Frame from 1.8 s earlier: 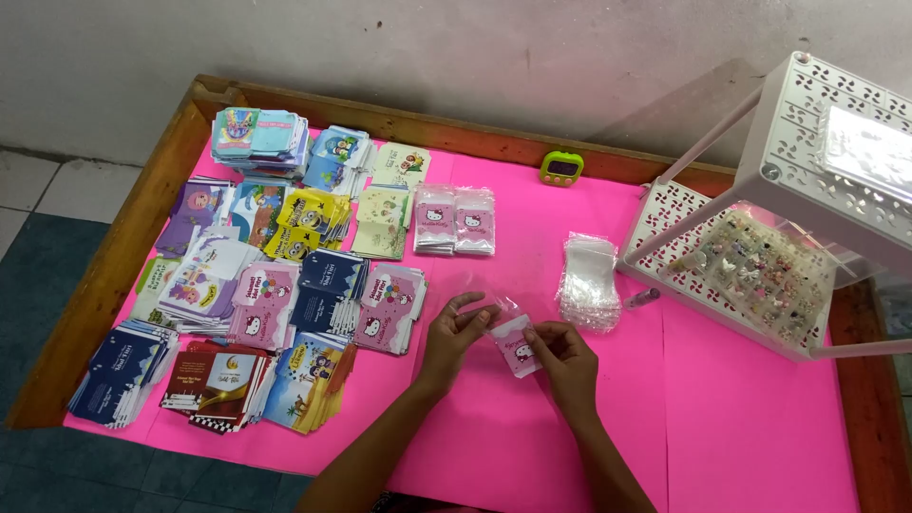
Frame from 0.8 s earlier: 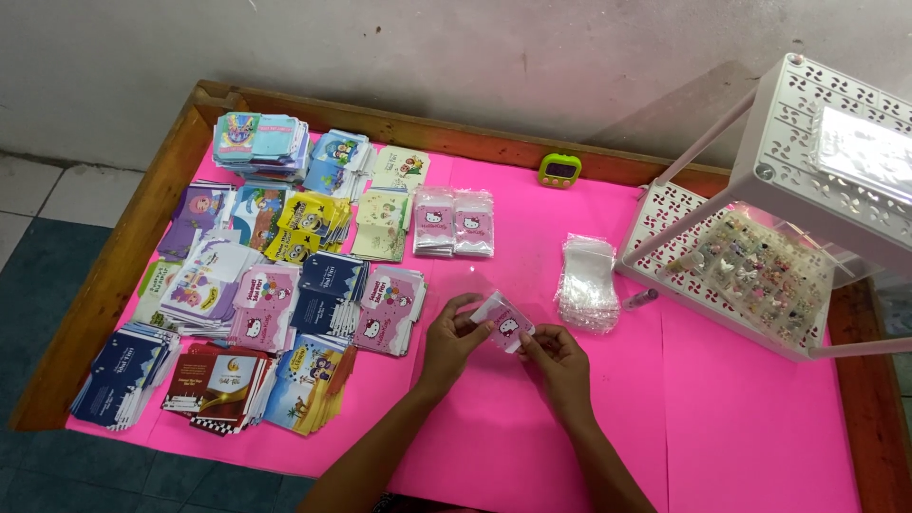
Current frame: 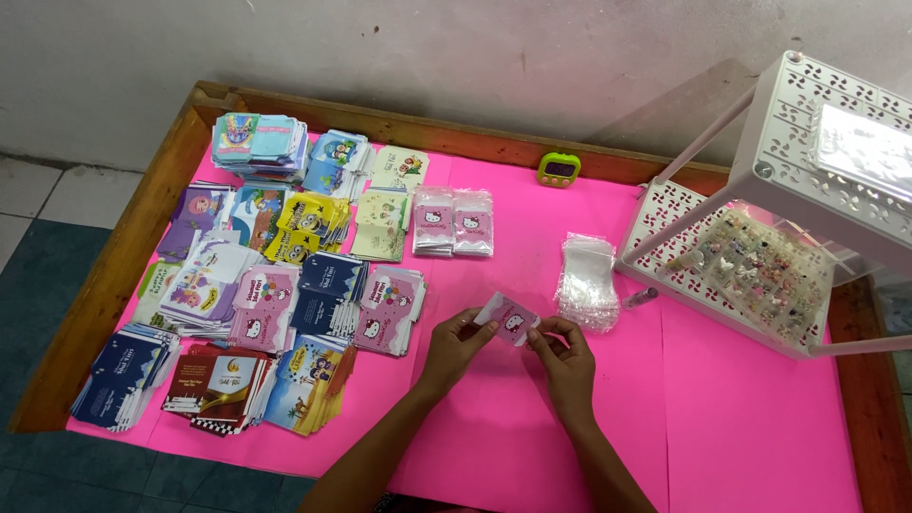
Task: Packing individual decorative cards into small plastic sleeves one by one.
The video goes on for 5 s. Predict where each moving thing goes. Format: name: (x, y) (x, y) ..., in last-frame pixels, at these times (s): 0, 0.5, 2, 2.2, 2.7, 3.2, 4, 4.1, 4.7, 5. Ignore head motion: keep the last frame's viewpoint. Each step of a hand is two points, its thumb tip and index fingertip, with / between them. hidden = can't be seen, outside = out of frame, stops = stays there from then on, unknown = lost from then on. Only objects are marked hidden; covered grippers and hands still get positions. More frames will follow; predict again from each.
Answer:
left hand: (497, 324)/(498, 313) (504, 327)/(496, 311) (489, 316)/(481, 307) (488, 318)/(479, 306) (486, 319)/(488, 309) (494, 324)/(496, 317) (501, 331)/(495, 323) (500, 332)/(494, 324) (491, 321)/(490, 316) (491, 323)/(494, 313)
right hand: (531, 333)/(541, 323) (528, 338)/(550, 314) (532, 333)/(560, 313) (530, 334)/(562, 311) (538, 332)/(571, 306) (544, 330)/(570, 303) (529, 332)/(530, 326) stops

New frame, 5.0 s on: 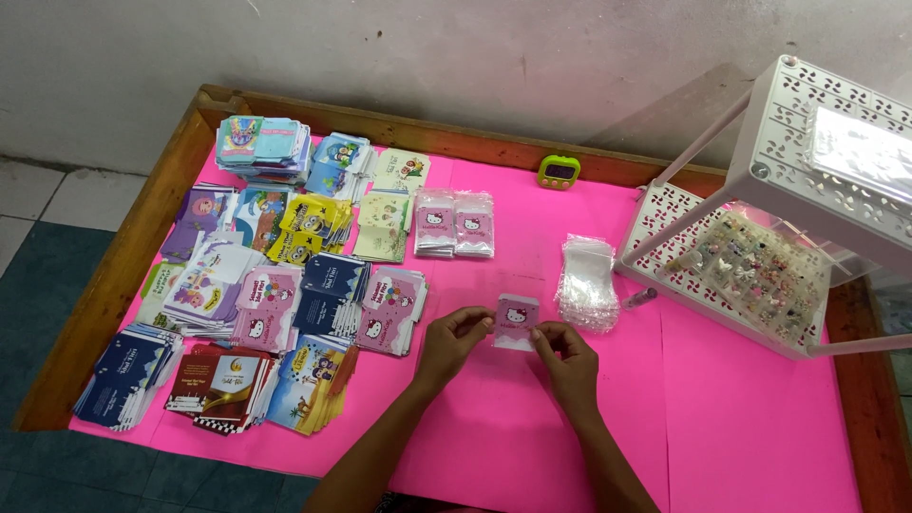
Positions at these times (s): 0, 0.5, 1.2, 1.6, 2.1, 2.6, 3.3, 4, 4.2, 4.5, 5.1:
pink Hello Kitty card in clear sleeve: (516, 318) (527, 340) (544, 355) (539, 357) (534, 326) (524, 310) (523, 322) (531, 356) (534, 357) (535, 364) (520, 316)
left hand: (491, 323)/(494, 314) (499, 344)/(498, 343) (518, 362)/(517, 360) (512, 362)/(514, 360) (505, 337)/(507, 337) (497, 327)/(498, 328) (499, 334)/(497, 332) (511, 354)/(512, 354) (515, 358)/(515, 357) (521, 365)/(519, 365) (499, 325)/(498, 315)
right hand: (532, 334)/(535, 332) (502, 348)/(512, 333) (528, 339)/(533, 331) (544, 331)/(545, 340) (505, 339)/(520, 361) (526, 344)/(522, 348) (536, 335)/(531, 336) (514, 348)/(520, 340) (519, 347)/(526, 343) (534, 342)/(534, 347) (516, 337)/(519, 344)

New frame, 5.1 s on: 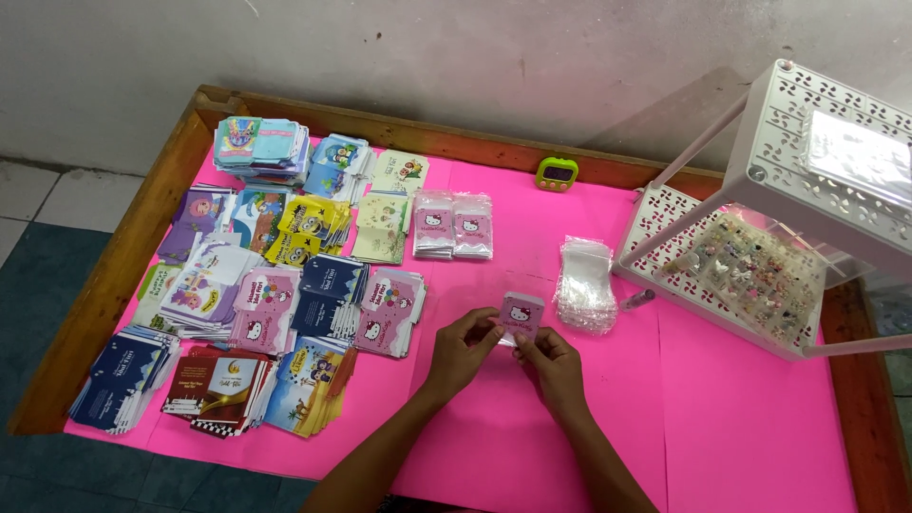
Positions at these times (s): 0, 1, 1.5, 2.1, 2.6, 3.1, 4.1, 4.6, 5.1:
pink Hello Kitty card in clear sleeve: (520, 316) (506, 251) (474, 226) (476, 218) (473, 218) (472, 228) stops
unfolded Hello Kitty card with white back: (389, 312) (389, 312) (389, 312) (389, 312) (389, 312) (389, 312) (394, 290) (396, 307) (398, 302)
left hand: (499, 326)/(498, 316) (496, 326)/(488, 307) (501, 333)/(500, 316) (497, 328)/(496, 312) (495, 326)/(497, 313) (475, 312)/(473, 297) (421, 297)/(415, 303) (405, 293)/(401, 282) (418, 295)/(402, 296)
right hand: (515, 338)/(518, 345) (504, 271)/(506, 272) (481, 241)/(488, 243) (460, 238)/(460, 224) (461, 236)/(457, 224) (473, 263)/(477, 248) (483, 330)/(481, 320) stops

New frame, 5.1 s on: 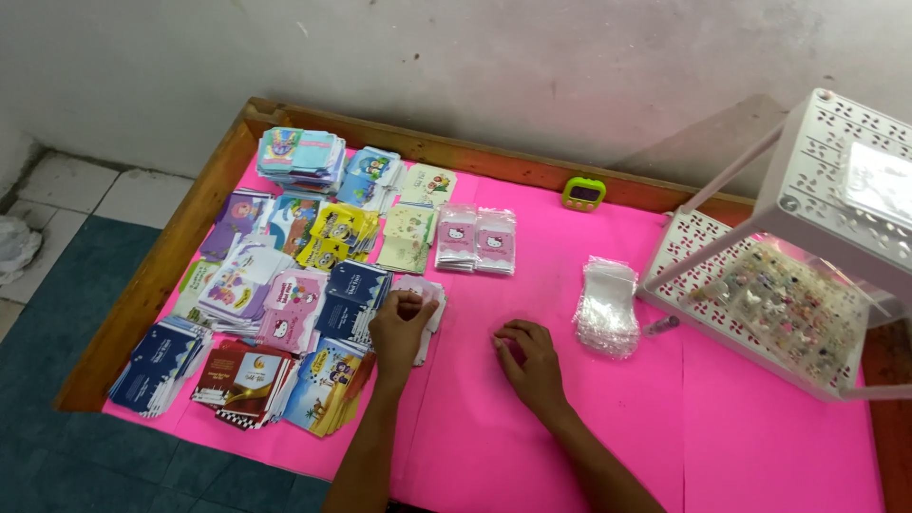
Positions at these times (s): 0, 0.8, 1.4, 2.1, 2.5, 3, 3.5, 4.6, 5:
unfolded Hello Kitty card with white back: (416, 309) (499, 373) (507, 342) (509, 348) (509, 349) (511, 339) (510, 338) (506, 338) (502, 338)
small purple glue pen: (661, 325) (661, 325) (661, 325) (661, 325) (664, 329) (559, 368) (539, 386) (551, 373) (535, 331)
left hand: (435, 303)/(420, 303) (504, 336)/(500, 329) (514, 356)/(512, 330) (496, 359)/(519, 342) (491, 365)/(511, 346) (515, 364)/(511, 339) (507, 358)/(513, 343) (504, 361)/(514, 353) (506, 361)/(515, 352)
right hand: (497, 342)/(496, 336) (515, 335)/(515, 329) (530, 349)/(537, 341) (635, 334)/(664, 335) (658, 327)/(676, 327) (540, 363)/(553, 346) (529, 379)/(534, 375) (537, 369)/(545, 364) (524, 328)/(532, 326)

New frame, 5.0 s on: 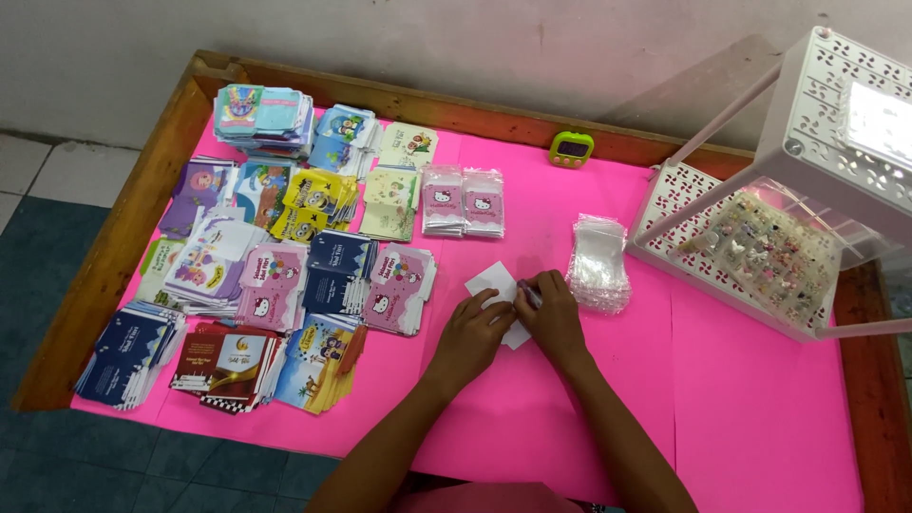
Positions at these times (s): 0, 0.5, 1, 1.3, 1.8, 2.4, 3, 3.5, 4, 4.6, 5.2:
small purple glue pen: (530, 294) (529, 293) (547, 337) (522, 360) (522, 360) (531, 295) (533, 299) (515, 362) (524, 361) (532, 294) (528, 292)
right hand: (522, 291)/(529, 289) (520, 291)/(527, 287) (537, 336)/(544, 331) (510, 357)/(517, 351) (510, 358)/(516, 353) (522, 294)/(530, 290) (521, 295)/(529, 293) (506, 363)/(511, 355) (510, 358)/(518, 352) (520, 291)/(528, 288) (516, 291)/(523, 285)

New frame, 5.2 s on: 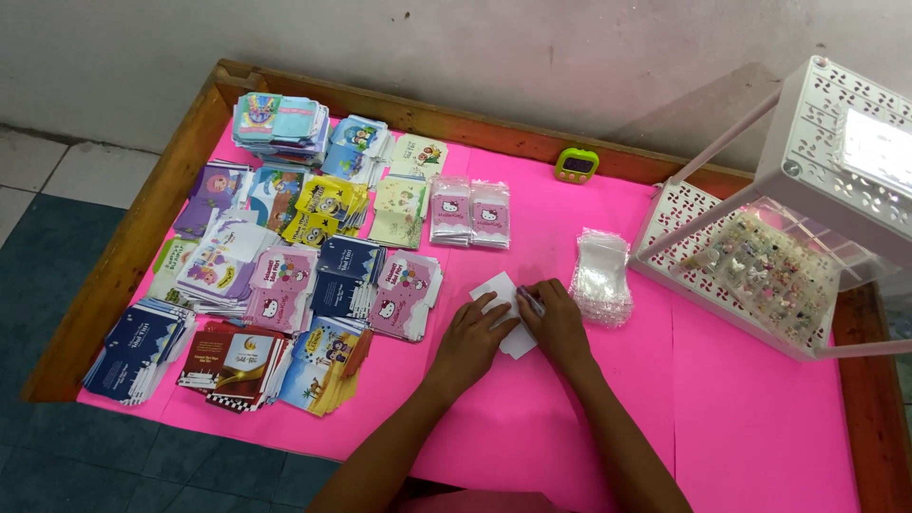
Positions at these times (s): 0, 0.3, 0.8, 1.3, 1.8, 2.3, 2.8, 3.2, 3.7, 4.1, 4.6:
unfolded Hello Kitty card with white back: (507, 313) (509, 313) (509, 315) (507, 314) (507, 314) (506, 315) (510, 314) (510, 315) (526, 333) (529, 332) (530, 320)
small purple glue pen: (532, 301) (552, 346) (551, 345) (549, 338) (538, 315) (537, 308) (525, 371) (538, 359) (661, 311) (660, 289) (656, 283)
left hand: (496, 334)/(516, 321) (488, 335)/(514, 322) (489, 334)/(513, 321) (495, 335)/(515, 325) (496, 335)/(516, 326) (496, 335)/(515, 326) (494, 335)/(513, 329) (497, 335)/(515, 327) (505, 347)/(528, 338) (516, 382)/(521, 338) (518, 348)/(519, 333)
right hand: (520, 299)/(527, 293) (538, 345)/(545, 337) (537, 343)/(544, 340) (533, 337)/(544, 330) (524, 314)/(536, 309) (523, 306)/(533, 303) (513, 369)/(517, 361) (525, 357)/(531, 349) (648, 301)/(655, 291) (647, 287)/(669, 281) (557, 337)/(558, 333)

